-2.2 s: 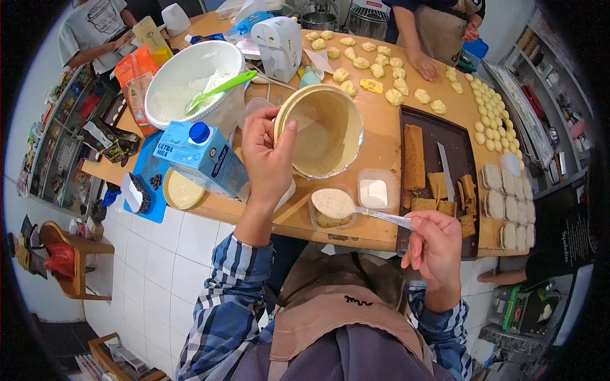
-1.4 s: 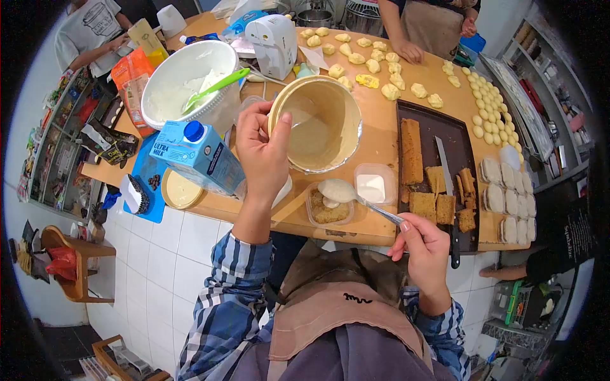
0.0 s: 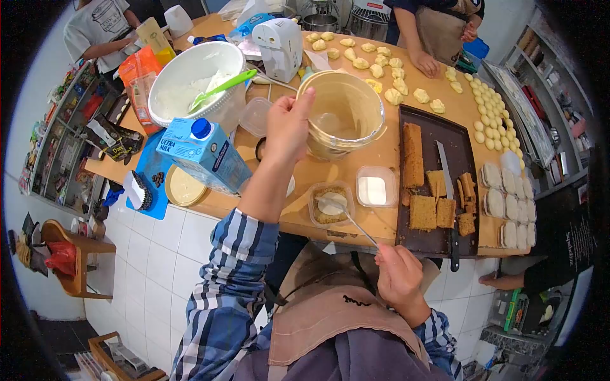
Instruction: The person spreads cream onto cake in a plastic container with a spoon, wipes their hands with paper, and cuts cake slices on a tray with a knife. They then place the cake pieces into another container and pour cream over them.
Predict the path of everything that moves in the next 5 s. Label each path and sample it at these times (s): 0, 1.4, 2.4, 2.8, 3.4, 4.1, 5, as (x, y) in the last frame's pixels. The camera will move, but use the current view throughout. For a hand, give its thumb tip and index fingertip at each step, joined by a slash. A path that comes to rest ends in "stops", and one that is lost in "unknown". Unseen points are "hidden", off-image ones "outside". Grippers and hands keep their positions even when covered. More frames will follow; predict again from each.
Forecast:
cream-colored plastic tub: (340, 114) (357, 121) stops
metal spoon: (351, 219) (360, 213) (369, 217) (373, 218) (376, 223) (376, 233) (376, 244)
clear plastic container with cake: (332, 206) (332, 206) (337, 213) (340, 217) (341, 216) (340, 211) (345, 210)
left hand: (309, 87)/(307, 103) (342, 239)/(297, 187) (347, 235)/(311, 181) (351, 242)/(319, 181) (352, 244)/(315, 181) (348, 232)/(315, 185) (344, 234)/(328, 184)
right hand: (384, 255)/(382, 243) (390, 247)/(389, 236) (405, 255)/(407, 242) (409, 263)/(413, 247) (416, 269)/(419, 254) (411, 275)/(418, 261) (412, 279)/(418, 267)

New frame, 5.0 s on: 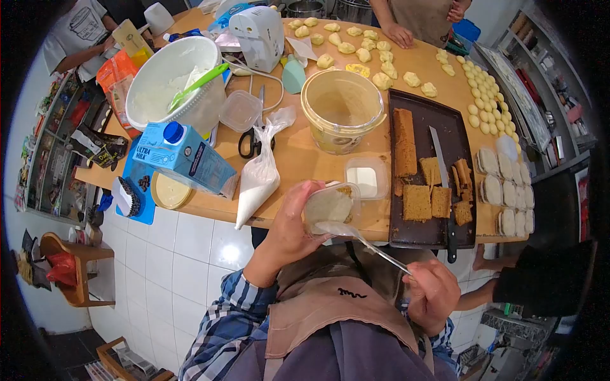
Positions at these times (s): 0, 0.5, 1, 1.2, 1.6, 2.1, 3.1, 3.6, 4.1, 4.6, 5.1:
metal spoon: (366, 244) (376, 240) (373, 240) (373, 241) (372, 243) (370, 242) (377, 234) (369, 236) (362, 237) (357, 236) (358, 233)
clear plastic container with cake: (331, 209) (331, 210) (326, 213) (326, 213) (326, 214) (328, 215) (323, 217) (326, 227) stops
left hand: (333, 231)/(311, 182) (338, 231)/(319, 175) (323, 235)/(320, 171) (322, 236)/(322, 172) (318, 235)/(323, 174) (323, 237)/(327, 174) (330, 242)/(309, 180) (335, 250)/(309, 200) (334, 248)/(307, 203) (333, 250)/(308, 207) (335, 249)/(313, 210)
right hand: (406, 279)/(411, 268) (412, 275)/(418, 263) (407, 272)/(415, 260) (406, 273)/(412, 261) (406, 274)/(412, 261) (406, 273)/(411, 261) (414, 268)/(420, 254) (403, 269)/(410, 257) (397, 269)/(402, 254) stops

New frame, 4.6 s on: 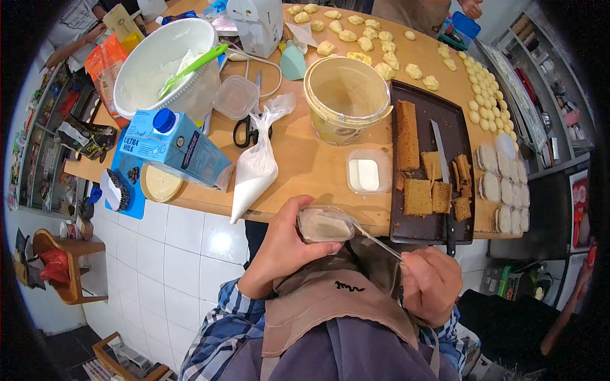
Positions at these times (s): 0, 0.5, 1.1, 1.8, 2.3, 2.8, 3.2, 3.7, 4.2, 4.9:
right hand: (401, 268)/(406, 253) (404, 267)/(410, 252) (398, 266)/(403, 249) (397, 265)/(401, 251) (397, 264)/(402, 250) (397, 263)/(403, 249) (393, 266)/(398, 251) (393, 266)/(399, 252) (392, 269)/(398, 253) (395, 278)/(402, 265)

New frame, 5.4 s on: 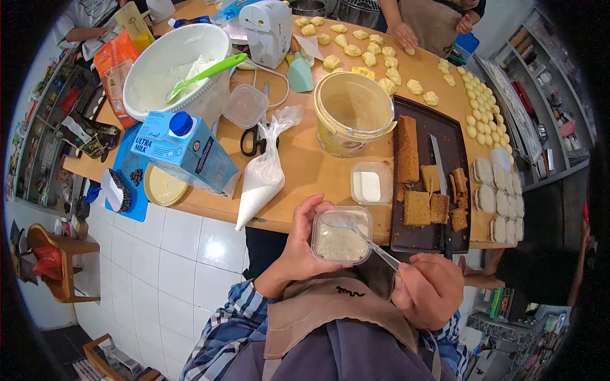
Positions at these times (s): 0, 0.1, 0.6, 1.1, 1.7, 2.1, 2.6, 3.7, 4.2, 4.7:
metal spoon: (370, 243) (369, 243) (371, 240) (369, 256) (371, 247) (400, 144) (374, 130) (371, 127) stops
clear plastic container with cake: (341, 235) (341, 236) (335, 228) (327, 220) (326, 214) (328, 208) (324, 210) (409, 259) (491, 236) (490, 231)
left hand: (348, 268)/(320, 195) (348, 268)/(320, 195) (346, 260)/(308, 189) (345, 242)/(289, 204) (344, 237)/(293, 192) (343, 232)/(301, 186) (341, 230)/(295, 188) (400, 297)/(404, 218) (332, 217)/(298, 185) (330, 213)/(306, 186)
right hand: (394, 280)/(400, 266) (393, 282)/(401, 267) (405, 284)/(415, 274) (405, 293)/(412, 285) (408, 284)/(417, 275) (463, 175)/(454, 171) (401, 135)/(404, 119) (425, 265)/(423, 242) (495, 249)/(495, 242) (490, 240)/(487, 239)

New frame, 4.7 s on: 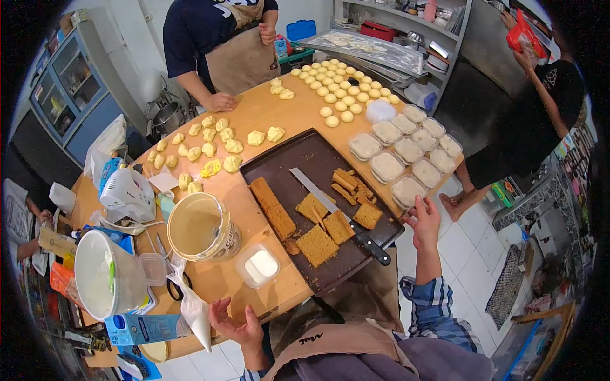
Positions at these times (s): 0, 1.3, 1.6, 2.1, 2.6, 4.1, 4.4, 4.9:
left hand: (247, 307)/(212, 304) (242, 308)/(208, 306) (242, 309)/(208, 307) (242, 308)/(208, 308) (240, 310)/(209, 309) (231, 313)/(206, 314) (232, 314)/(208, 315) (234, 330)/(202, 331)
right hand: (418, 197)/(418, 194) (414, 207)/(433, 198) (415, 219)/(417, 217) (409, 231)/(419, 217) (407, 237)/(416, 224) (414, 247)/(420, 237) (404, 253)/(411, 241) (380, 262)/(383, 250)

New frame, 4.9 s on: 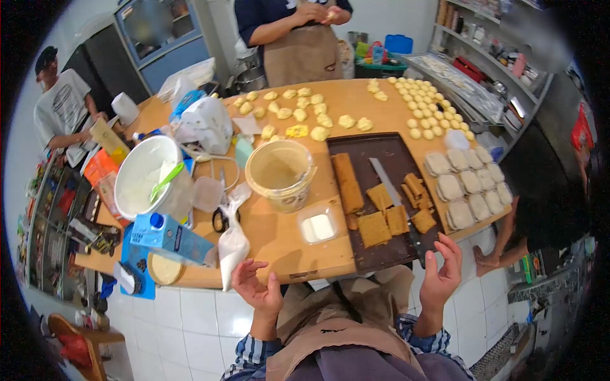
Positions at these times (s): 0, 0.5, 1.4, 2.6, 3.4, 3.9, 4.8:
white paper tissue: (182, 89) (182, 89) (182, 89) (182, 89) (182, 89) (185, 86) (106, 69)
left hand: (271, 274)/(240, 262) (156, 307)/(132, 314) (176, 294)/(149, 295) (134, 278)/(110, 272) (173, 112)/(166, 106) (191, 99)/(183, 91) (75, 85)/(74, 78)
right hand: (429, 255)/(436, 245) (373, 276)/(377, 263) (409, 265)/(413, 254) (490, 254)/(518, 250) (497, 141)/(502, 126) (494, 129)/(499, 113) (429, 183)/(432, 166)

